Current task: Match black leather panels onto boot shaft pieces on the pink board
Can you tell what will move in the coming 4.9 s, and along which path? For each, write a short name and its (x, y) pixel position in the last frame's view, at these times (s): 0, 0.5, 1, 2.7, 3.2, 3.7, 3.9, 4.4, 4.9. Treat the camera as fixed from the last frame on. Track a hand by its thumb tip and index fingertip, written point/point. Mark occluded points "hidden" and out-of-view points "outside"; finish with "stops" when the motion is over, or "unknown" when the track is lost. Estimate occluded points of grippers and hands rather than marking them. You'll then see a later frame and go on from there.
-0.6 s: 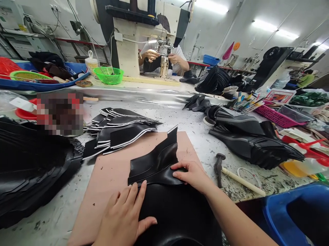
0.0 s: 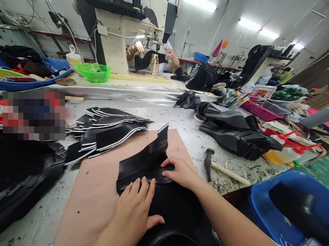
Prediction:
black leather panel with pointed tip: (147, 163) (146, 166) (146, 164) (163, 105) (151, 94) stops
large black boot shaft piece: (170, 213) (173, 209) (173, 208) (175, 156) (164, 109) stops
narrow white-edged black leather strip: (118, 135) (118, 135) (118, 135) (118, 135) (118, 135) (118, 135) (112, 143) (134, 170) (159, 174)
left hand: (158, 219)/(153, 180) (160, 212)/(163, 181) (161, 209)/(164, 180) unknown
right hand: (164, 173)/(162, 167) (174, 170)/(175, 166) (179, 176)/(181, 171) (185, 119)/(173, 119) (128, 112)/(124, 112) (101, 146)/(91, 145) (101, 151)/(92, 149) (122, 168)/(120, 160) (127, 196)/(126, 203)

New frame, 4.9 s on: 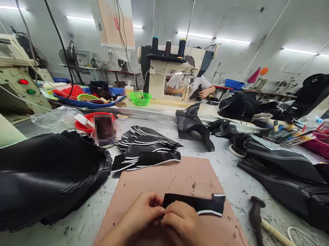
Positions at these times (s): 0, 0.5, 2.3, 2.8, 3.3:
narrow white-edged black leather strip: (191, 205) (192, 204) (178, 196) (175, 200) (169, 208)
curved black leather panel: (278, 186) (278, 186) (273, 174) (250, 199) (210, 243)
right hand: (164, 220)/(162, 228) (167, 224)/(167, 231) (251, 165)/(245, 163) unknown

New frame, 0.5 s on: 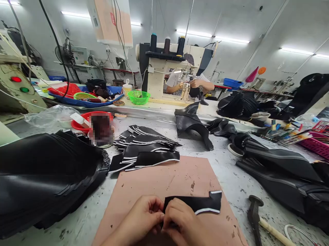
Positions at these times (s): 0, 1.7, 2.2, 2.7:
narrow white-edged black leather strip: (191, 204) (177, 196) (174, 201) (168, 210)
curved black leather panel: (277, 183) (270, 175) (251, 200) outside
right hand: (166, 226)/(166, 233) (250, 164)/(244, 163) unknown

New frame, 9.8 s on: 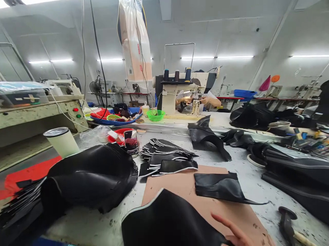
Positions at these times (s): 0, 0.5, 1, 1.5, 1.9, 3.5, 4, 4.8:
narrow white-edged black leather strip: (214, 179) (214, 179) (214, 179) (214, 179) (214, 179) (190, 172) (183, 170) (181, 174)
curved black leather panel: (227, 190) (227, 190) (227, 190) (227, 190) (227, 190) (212, 186) (203, 189) (202, 195)
large black boot shaft piece with white edge: hidden outside outside (194, 244) outside (200, 237) (195, 235) (195, 238)

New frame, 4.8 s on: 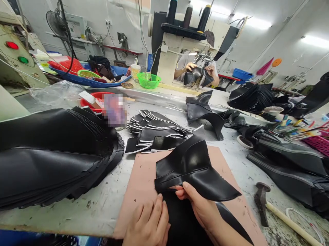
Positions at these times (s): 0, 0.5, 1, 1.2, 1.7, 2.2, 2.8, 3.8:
narrow white-edged black leather strip: (177, 154) (181, 159) (182, 163) (182, 163) (184, 164) (184, 162) stops
large black boot shaft piece with white edge: (188, 222) (189, 222) (192, 223) (193, 223) (204, 227) (212, 228) (216, 225) (219, 225)
left hand: (167, 218)/(167, 204) (169, 220)/(168, 203) (183, 242)/(169, 203) (192, 242)/(172, 199) (192, 234)/(182, 187) (192, 228)/(186, 187) (202, 234)/(203, 191) (226, 243)/(216, 193)
right hand: (184, 181)/(176, 188) (185, 184)/(178, 192) (187, 185)/(189, 190) (186, 186)/(186, 188) (213, 191)/(206, 187) (210, 181)/(203, 171) (216, 185)/(218, 185) (229, 202)/(227, 188)

